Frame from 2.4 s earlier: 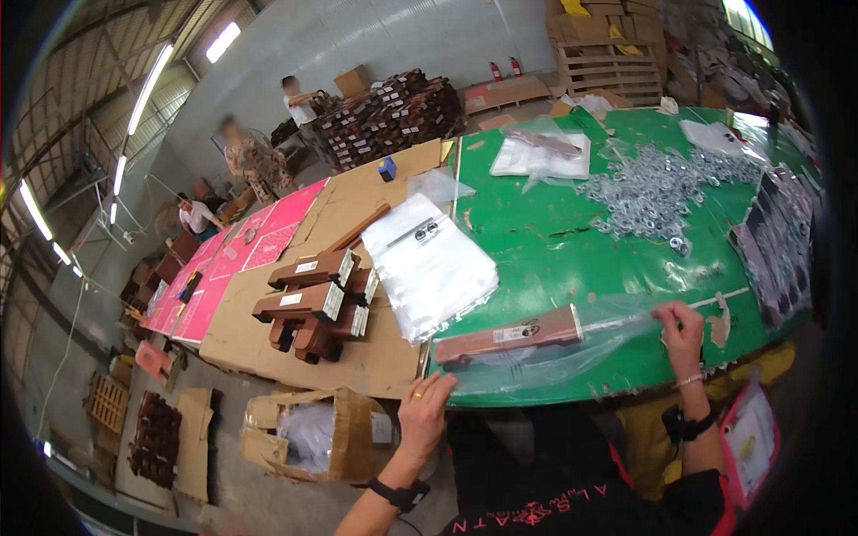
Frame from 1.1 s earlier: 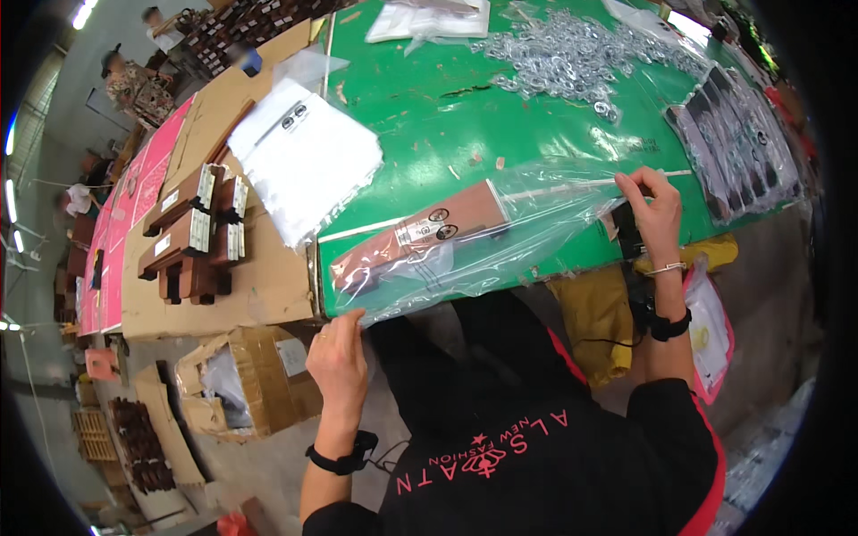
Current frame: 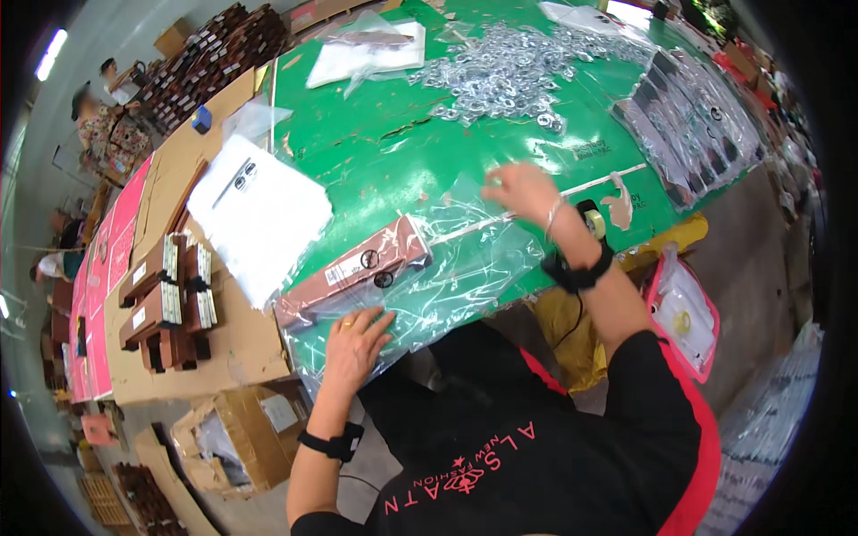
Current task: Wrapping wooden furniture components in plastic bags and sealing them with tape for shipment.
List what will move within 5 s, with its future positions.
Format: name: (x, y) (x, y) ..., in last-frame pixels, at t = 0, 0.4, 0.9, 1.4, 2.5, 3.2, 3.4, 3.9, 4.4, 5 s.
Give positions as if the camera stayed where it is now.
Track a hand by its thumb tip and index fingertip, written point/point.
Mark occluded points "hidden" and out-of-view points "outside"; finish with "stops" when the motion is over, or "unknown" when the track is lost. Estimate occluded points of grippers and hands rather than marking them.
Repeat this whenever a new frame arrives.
clear plastic bag: (416, 279) (410, 288) (406, 291) (421, 290) (420, 286) (401, 289) (399, 286) (400, 285) (410, 283) (397, 296)
small packet of metal washers: hidden (490, 113) (531, 185) (529, 207) hidden (358, 326) (358, 326) (358, 326) hidden hidden
left hand: (387, 339)/(390, 315) (393, 345)/(395, 316) (447, 273)/(450, 233) (470, 228)/(491, 196) (399, 258)/(399, 232) (456, 297)/(466, 267) (456, 295)/(467, 265) (463, 294)/(468, 257) (435, 249)/(428, 242) (430, 228)/(428, 224)
right hand: (486, 198)/(487, 180) (487, 132)/(479, 113) (530, 182)/(529, 185) (537, 203)/(525, 201) (489, 223)/(471, 221) (475, 182)/(474, 191) (473, 173)/(490, 163) (462, 196)/(476, 184) (466, 208)/(474, 205) (446, 219)/(440, 213)

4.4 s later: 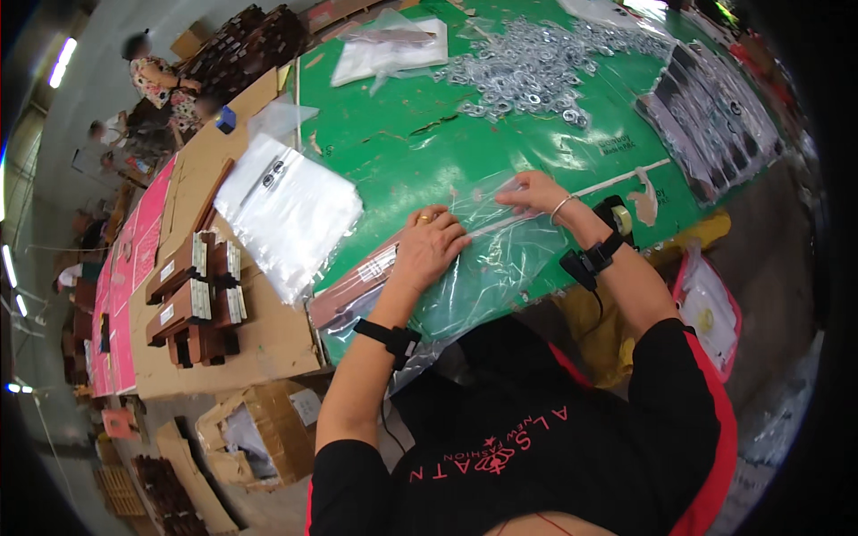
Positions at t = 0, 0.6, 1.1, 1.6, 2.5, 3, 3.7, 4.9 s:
clear plastic bag: (442, 275) (430, 287) (408, 296) (399, 300) (390, 298) (403, 301) (401, 300) (382, 292)
left hand: (468, 241)/(461, 234) (463, 220)/(461, 217) (412, 197)/(418, 178) (422, 205)/(423, 184) (428, 244)/(422, 222) (440, 267)/(435, 231) (419, 276)/(426, 250) (426, 319)/(399, 271)
right hand: (498, 201)/(505, 197) (480, 211)/(473, 205) (433, 242)/(427, 230) (420, 264)/(420, 243) (440, 292)/(430, 268) (473, 291)/(470, 257) (490, 275)/(479, 247) (441, 243)/(425, 227)

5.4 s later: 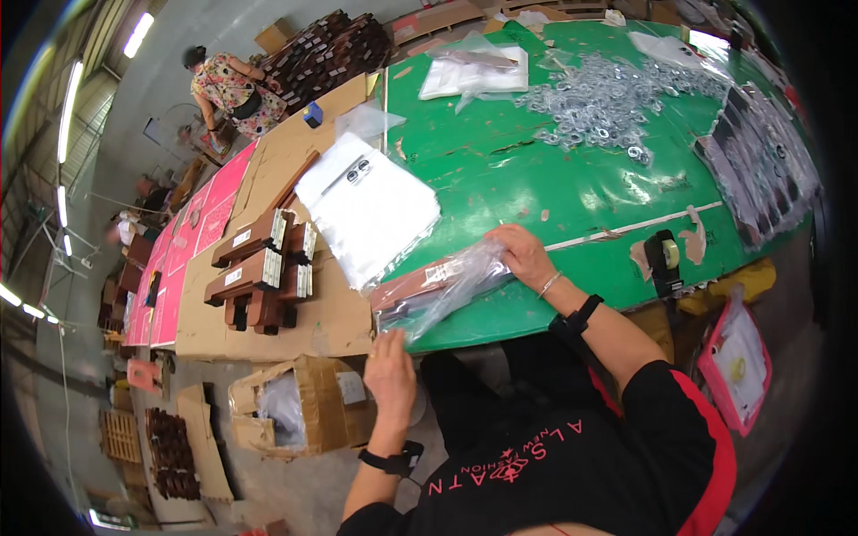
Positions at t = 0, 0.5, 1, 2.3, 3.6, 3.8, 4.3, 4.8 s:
brown wooden furniture leg: (440, 279) (454, 283) (448, 293) (447, 285) (507, 280) (510, 284) (520, 283) (610, 273)
clear plastic bag: (440, 292) (459, 290) (448, 293) (447, 285) (507, 280) (510, 284) (520, 283) (610, 273)
left hand: (402, 354)/(399, 331) (413, 244)/(400, 217) (479, 263)/(478, 251) (490, 254)/(479, 250) (543, 256)/(551, 241) (543, 261)/(557, 253) (555, 281)/(564, 252) (637, 279)/(653, 251)
right hand: (505, 252)/(492, 236) (511, 251)/(498, 239) (506, 256)/(503, 243) (501, 246)/(509, 248) (566, 243)/(564, 223) (570, 245)/(568, 224) (645, 267)/(666, 248) (656, 273)/(675, 260)

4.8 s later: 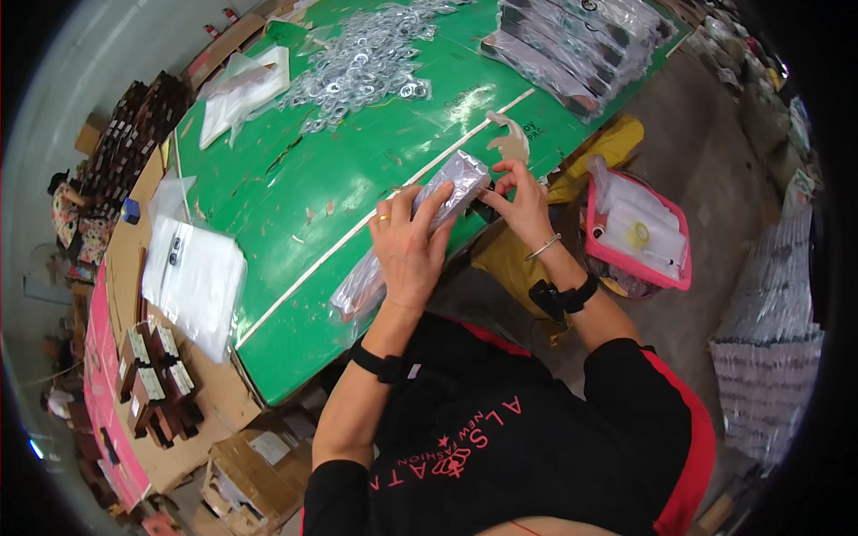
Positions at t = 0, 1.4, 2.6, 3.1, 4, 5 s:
brown wooden furniture leg: (409, 234) (364, 292) (357, 291) (352, 290) (346, 294) (354, 291)
clear plastic bag: (409, 234) (364, 292) (357, 291) (352, 290) (346, 294) (354, 291)
left hand: (447, 222)/(445, 187) (395, 274)/(404, 246) (395, 264)/(390, 233) (396, 257)/(378, 228) (365, 371)/(287, 362) (302, 318)/(316, 323)
right hand: (479, 198)/(495, 172) (470, 252)/(476, 251) (418, 238)/(431, 222) (421, 235)/(425, 196) (394, 267)/(357, 221) (401, 268)/(369, 227)

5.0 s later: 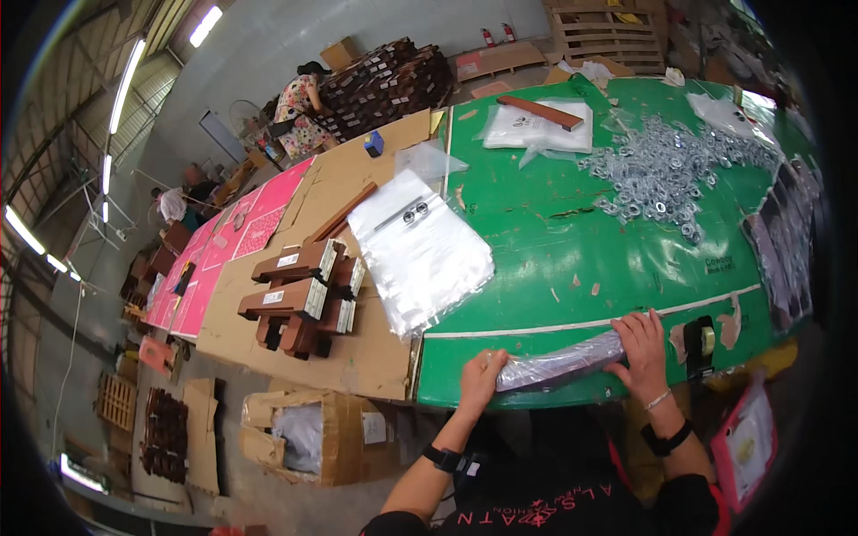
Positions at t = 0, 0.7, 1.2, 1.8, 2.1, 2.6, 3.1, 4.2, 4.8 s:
brown wooden furniture leg: (563, 363) (565, 357) (572, 351) (581, 350) (578, 350) (569, 356) (547, 354) (589, 332) (598, 332)
clear plastic bag: (563, 363) (565, 357) (572, 351) (581, 350) (578, 350) (569, 356) (547, 354) (589, 332) (598, 332)
left hand: (501, 351)/(504, 362) (507, 342)/(506, 351) (521, 337)/(517, 347) (528, 337)/(524, 348) (526, 335)/(521, 347) (515, 348)/(515, 355) (489, 352)/(491, 360) (517, 350)/(525, 352) (550, 375)/(551, 352)
right hand: (610, 371)/(618, 325) (611, 362)/(621, 321) (617, 358)/(625, 318) (626, 353)/(633, 313) (624, 351)/(630, 311) (616, 355)/(620, 315) (597, 349)/(596, 312) (594, 342)/(583, 321) (601, 360)/(604, 333)

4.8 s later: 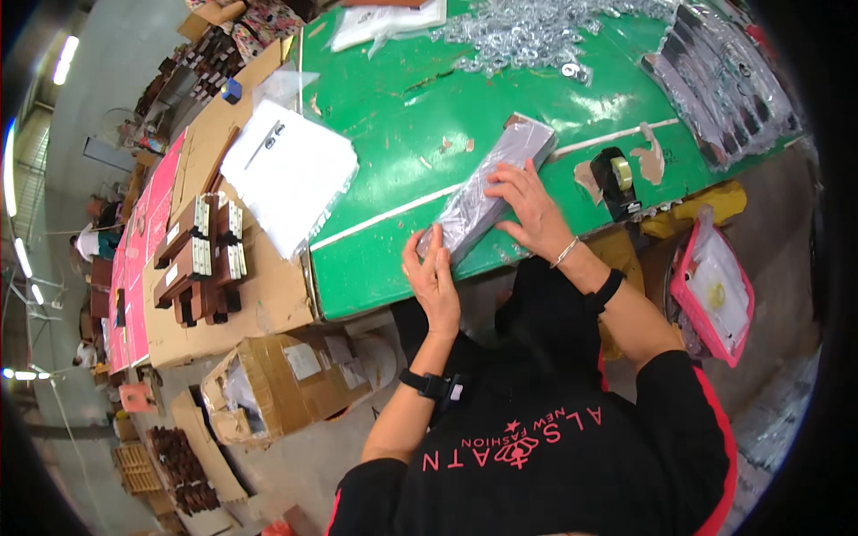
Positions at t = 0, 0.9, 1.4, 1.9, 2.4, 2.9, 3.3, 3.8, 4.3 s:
brown wooden furniture leg: (485, 192) (485, 182) (491, 181) (490, 187) (501, 185) (493, 182) (489, 185) (495, 181) (497, 181)
clear plastic bag: (485, 192) (485, 182) (491, 181) (490, 187) (501, 185) (493, 182) (489, 185) (495, 181) (497, 181)
strip of clear tape: hidden hidden (637, 212) (620, 220) (633, 218) (505, 231) (462, 228) (475, 242) (475, 250)
left hand: (447, 251)/(440, 227) (442, 248)/(423, 222) (449, 244)/(429, 219) (446, 249)/(429, 223) (458, 251)/(439, 224) (461, 239)/(430, 211) (464, 243)/(430, 214) (462, 244)/(455, 220) (452, 244)/(448, 221)
right hand: (503, 221)/(492, 191) (609, 189)/(626, 177) (644, 229)/(643, 217) (621, 224)/(621, 224) (630, 222)/(633, 227) (510, 235)/(512, 238) (466, 226)/(476, 231) (478, 242)/(489, 236) (482, 252)/(494, 243)

